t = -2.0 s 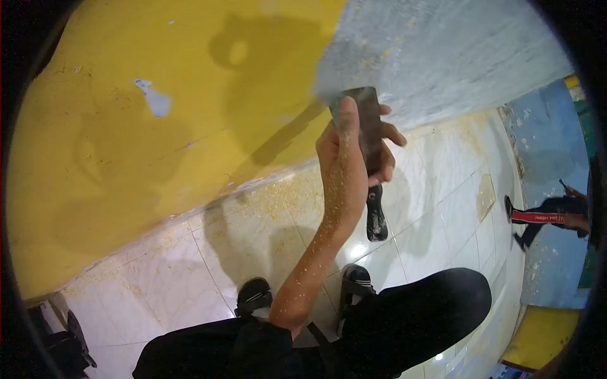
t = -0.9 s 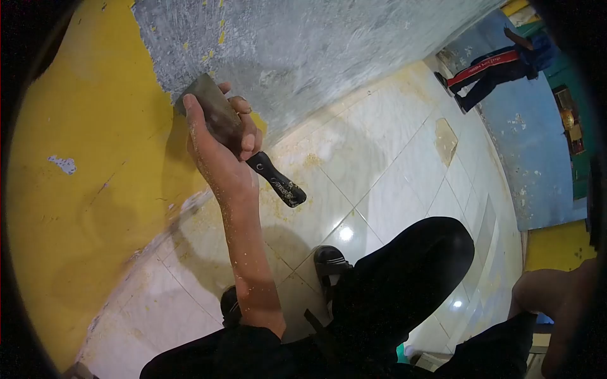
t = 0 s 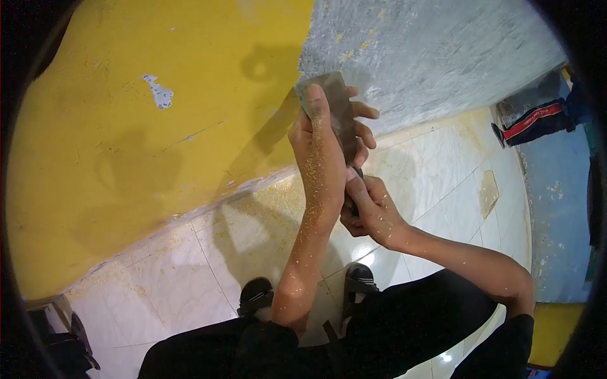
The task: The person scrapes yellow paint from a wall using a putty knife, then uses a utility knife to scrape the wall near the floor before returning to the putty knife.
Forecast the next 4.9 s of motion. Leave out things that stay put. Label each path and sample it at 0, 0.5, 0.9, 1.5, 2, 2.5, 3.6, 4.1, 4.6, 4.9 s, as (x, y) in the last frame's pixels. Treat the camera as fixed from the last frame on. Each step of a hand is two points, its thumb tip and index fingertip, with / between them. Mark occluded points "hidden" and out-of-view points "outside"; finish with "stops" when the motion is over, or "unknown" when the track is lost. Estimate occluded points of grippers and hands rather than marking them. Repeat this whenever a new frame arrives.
putty knife with black handle: (348, 147) (352, 140) (351, 147) (353, 146) (351, 137) (355, 137) (353, 141) (354, 136) stops
left hand: (313, 85)/(354, 96) (316, 77)/(356, 93) (316, 80)/(361, 101) (320, 81)/(363, 102) (310, 67)/(360, 90) (316, 65)/(363, 91) (323, 72)/(360, 85) (320, 69)/(361, 92) (320, 56)/(360, 85) (318, 57)/(358, 90)
right hand: (348, 170)/(347, 204) (349, 161)/(346, 198) (350, 165)/(350, 204) (349, 164)/(351, 201) (349, 158)/(352, 199) (351, 157)/(355, 198) (354, 158)/(350, 196) (356, 155)/(352, 197) (361, 150)/(353, 195) (362, 149)/(353, 197)

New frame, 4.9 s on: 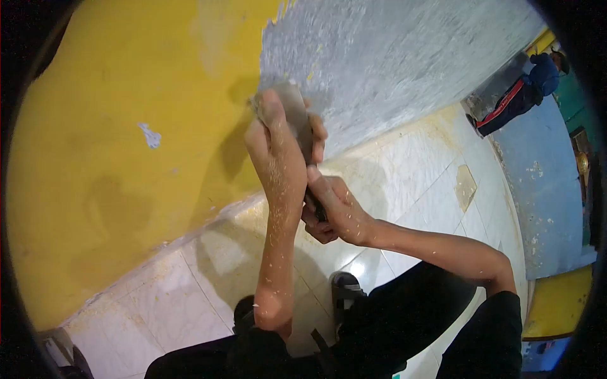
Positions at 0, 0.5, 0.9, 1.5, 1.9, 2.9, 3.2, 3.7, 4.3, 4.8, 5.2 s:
putty knife with black handle: (305, 154) (308, 155) (313, 131) (317, 136) (310, 142) (341, 150) (326, 125) (325, 124) (326, 132) (345, 98) (341, 103)
left hand: (265, 97)/(304, 117) (272, 95)/(311, 116) (270, 68)/(320, 95) (277, 65)/(323, 94) (270, 77)/(319, 103) (309, 67)/(347, 93) (280, 37)/(323, 62) (286, 37)/(328, 64) (283, 36)/(332, 63) outside/(343, 34) (300, 2)/(342, 43)
right hand: (313, 166)/(312, 208) (316, 165)/(316, 206) (323, 150)/(326, 195) (324, 146)/(329, 193) (322, 155)/(323, 202) (350, 155)/(343, 205) (334, 142)/(331, 190) (334, 139)/(330, 189) (336, 143)/(334, 200) (353, 118)/(345, 183) (344, 118)/(342, 184)

